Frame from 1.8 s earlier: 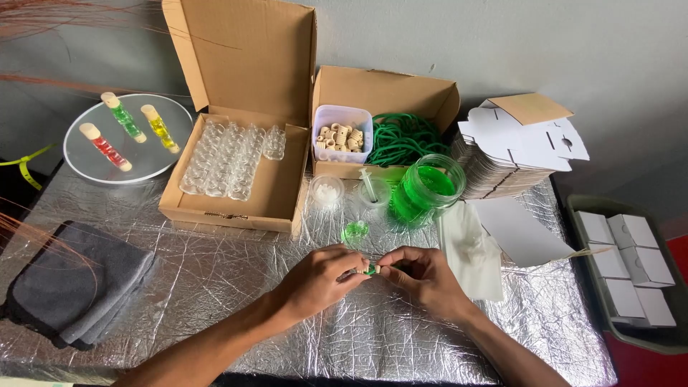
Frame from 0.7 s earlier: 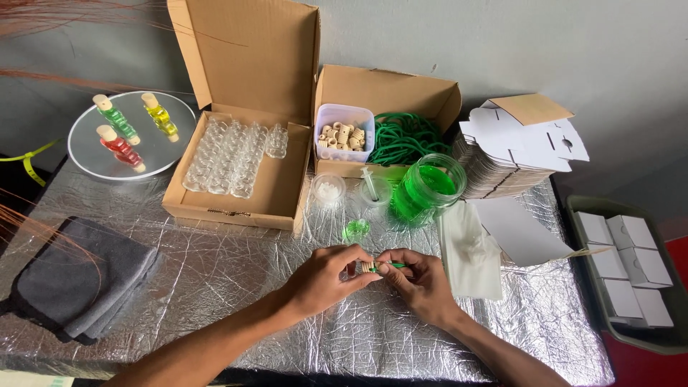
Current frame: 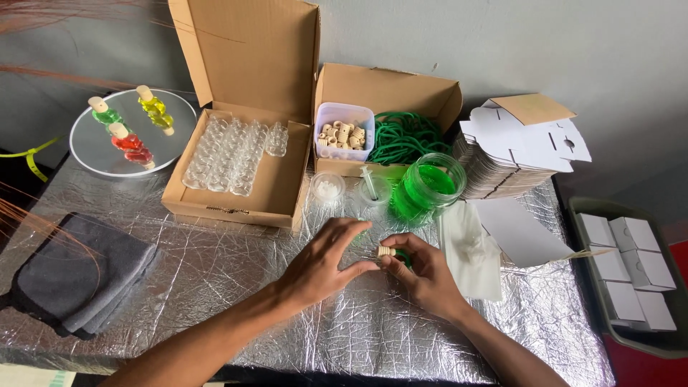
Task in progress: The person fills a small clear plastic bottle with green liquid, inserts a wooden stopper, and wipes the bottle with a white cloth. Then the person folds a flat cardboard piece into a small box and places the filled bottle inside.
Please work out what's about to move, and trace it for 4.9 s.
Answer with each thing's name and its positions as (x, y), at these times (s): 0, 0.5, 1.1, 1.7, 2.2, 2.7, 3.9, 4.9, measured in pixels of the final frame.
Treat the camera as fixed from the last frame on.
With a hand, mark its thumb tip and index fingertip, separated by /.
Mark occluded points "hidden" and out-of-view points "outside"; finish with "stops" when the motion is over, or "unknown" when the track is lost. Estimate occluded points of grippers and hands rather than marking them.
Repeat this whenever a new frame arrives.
small clear bottle of green liquid: (356, 229) (357, 229) (363, 247) (360, 243) (358, 246) (362, 262) (366, 259) (368, 256)
wooden stopper with green cord: (387, 252) (392, 242) (402, 239) (396, 244) (398, 242) (394, 250) (393, 249) (388, 254)
left hand: (371, 265)/(368, 224) (360, 239)/(365, 215) (360, 256)/(360, 229) (362, 248)/(372, 224) (367, 264)/(372, 229) (375, 285)/(373, 243) (368, 275)/(369, 218) (363, 267)/(360, 214)
right hand: (384, 261)/(379, 246) (390, 250)/(382, 236) (403, 244)/(392, 233) (396, 251)/(387, 239) (398, 248)/(390, 236) (393, 253)/(384, 238) (394, 255)/(390, 239) (392, 259)/(381, 251)

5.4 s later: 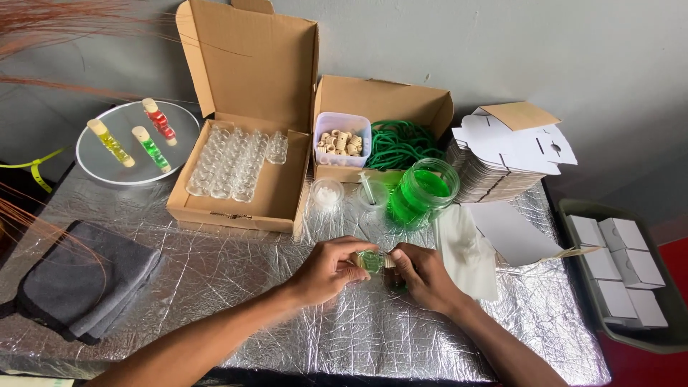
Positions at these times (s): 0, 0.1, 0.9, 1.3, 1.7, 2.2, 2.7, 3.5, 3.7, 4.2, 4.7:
left hand: (366, 271)/(375, 246) (368, 270)/(377, 245) (362, 270)/(370, 257) (373, 281)/(372, 238) (372, 268)/(372, 277) (373, 270)/(376, 247) (369, 267)/(374, 264) (374, 274)/(373, 279) (374, 276)/(370, 279) (367, 256)/(363, 272) (371, 281)/(373, 281)
right hand: (392, 250)/(393, 276) (397, 257)/(383, 248) (385, 267)/(382, 260) (390, 256)/(388, 272) (391, 257)/(388, 263) (398, 251)/(400, 273) (393, 256)/(395, 274) (390, 260)/(384, 269) (389, 258)/(384, 268) (388, 260)/(382, 261) (387, 269)/(381, 254)

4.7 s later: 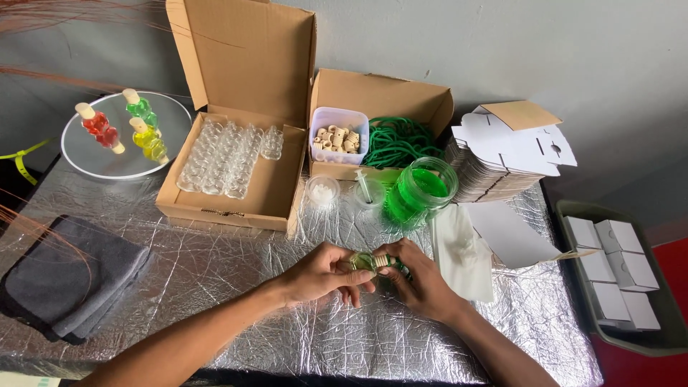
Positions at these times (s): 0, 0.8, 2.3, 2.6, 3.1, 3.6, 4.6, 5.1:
small clear bottle of green liquid: (362, 262) (366, 271) (370, 270) (370, 272) (371, 279) (370, 286) (349, 259) (353, 262)
wooden stopper with green cord: (383, 260) (385, 268) (388, 259) (389, 259) (385, 260) (376, 264) (350, 237) (355, 242)
left hand: (367, 283)/(368, 282) (373, 288)/(365, 286) (372, 281)/(385, 256) (370, 286)/(386, 243) (375, 302)/(390, 251) (373, 305)/(377, 256) (357, 279)/(347, 236) (358, 285)/(353, 236)
right hand: (383, 270)/(377, 255) (394, 269)/(383, 267) (387, 270)/(383, 254) (387, 270)/(387, 255) (389, 265)/(391, 258) (379, 268)/(382, 261) (477, 240)/(472, 234) (460, 243)/(457, 230)

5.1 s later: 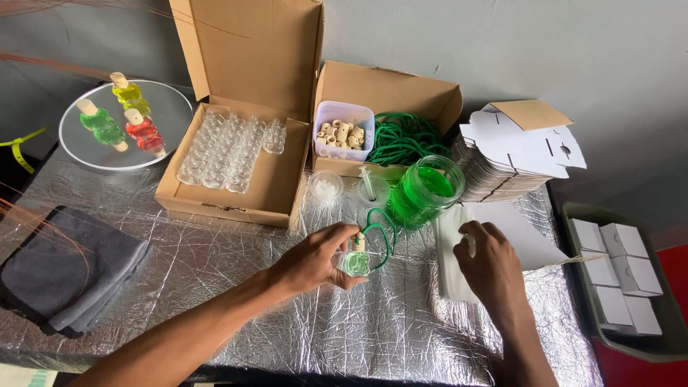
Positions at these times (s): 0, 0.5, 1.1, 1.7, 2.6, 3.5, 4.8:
small clear bottle of green liquid: (357, 262) (360, 267) (351, 263) (352, 260) (356, 256) (353, 260) (372, 262)
small crumpled white tissue: (469, 243) (377, 258) (355, 265) (369, 256) (367, 256) (357, 258) (383, 261)
left hand: (361, 285)/(357, 236) (359, 285)/(362, 240) (350, 278)/(356, 235) (353, 281)/(350, 234) (373, 277)/(352, 235) (355, 279)/(352, 229) (376, 292)/(370, 225)
right hand: (466, 245)/(463, 232) (380, 272)/(376, 245) (366, 275)/(352, 260) (372, 260)/(365, 252) (359, 269)/(360, 251) (373, 273)/(359, 263) (376, 258)/(367, 252)

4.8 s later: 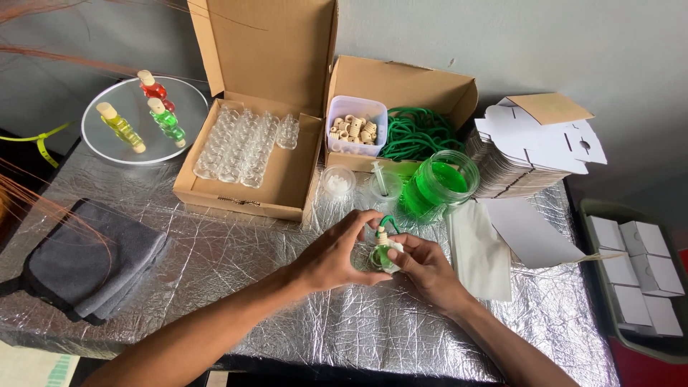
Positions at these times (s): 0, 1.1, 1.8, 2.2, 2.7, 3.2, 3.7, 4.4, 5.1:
small clear bottle of green liquid: (383, 256) (365, 251) (367, 257) (366, 264) (365, 269) (367, 258) (368, 266) (363, 239) (381, 235)
wooden stopper with green cord: (382, 235) (371, 234) (369, 238) (370, 244) (376, 249) (370, 241) (373, 246) (356, 225) (366, 229)
small crumpled white tissue: (394, 255) (372, 263) (383, 248) (382, 253) (364, 273) (376, 274) (384, 265) (399, 251) (401, 242)
left hand: (387, 286)/(382, 219) (382, 272)/(380, 227) (369, 275)/(373, 229) (368, 283)/(376, 242) (367, 289)/(377, 255) (371, 273)/(372, 237) (369, 276)/(375, 243) (369, 260)/(360, 226) (365, 237)/(376, 224)
right hand: (387, 252)/(378, 245) (377, 276)/(373, 252) (396, 261)/(382, 247) (384, 267)/(380, 258) (371, 286)/(365, 281) (389, 277)/(374, 280) (393, 267)/(379, 261) (406, 256)/(401, 251) (403, 249)/(401, 244)

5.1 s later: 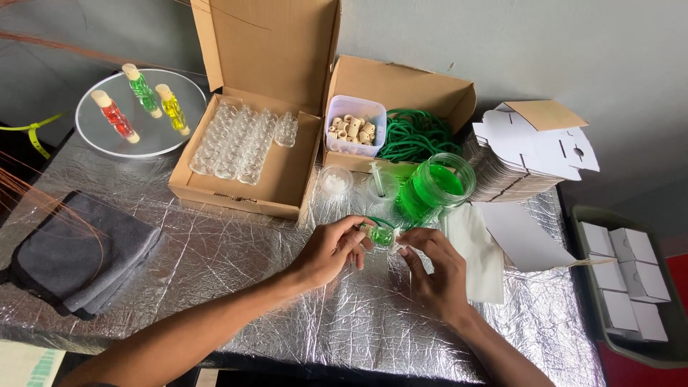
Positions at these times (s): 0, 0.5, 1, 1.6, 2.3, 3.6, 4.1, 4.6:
small clear bottle of green liquid: (380, 235) (377, 239) (373, 238) (379, 235) (378, 235) (386, 264) (371, 250) (374, 243)
wooden stopper with green cord: (364, 229) (363, 230) (361, 230) (361, 231) (362, 233) (375, 248) (368, 236) (367, 234)
small crumpled white tissue: (400, 243) (395, 239) (390, 245) (401, 228) hidden (387, 241) (378, 251) hidden
left hand: (363, 237)/(374, 225) (359, 235)/(368, 232) (358, 234)/(366, 226) (358, 235)/(365, 229) (366, 236)/(368, 227) (367, 260)/(383, 247) (365, 241)/(374, 244) (367, 239)/(372, 249)
right hand: (401, 250)/(400, 245) (398, 246)/(394, 241) (390, 253)/(386, 247) (405, 238)/(402, 231) (391, 266)/(382, 251) (383, 242)/(381, 238) (380, 260)/(378, 248) (399, 259)/(386, 255)

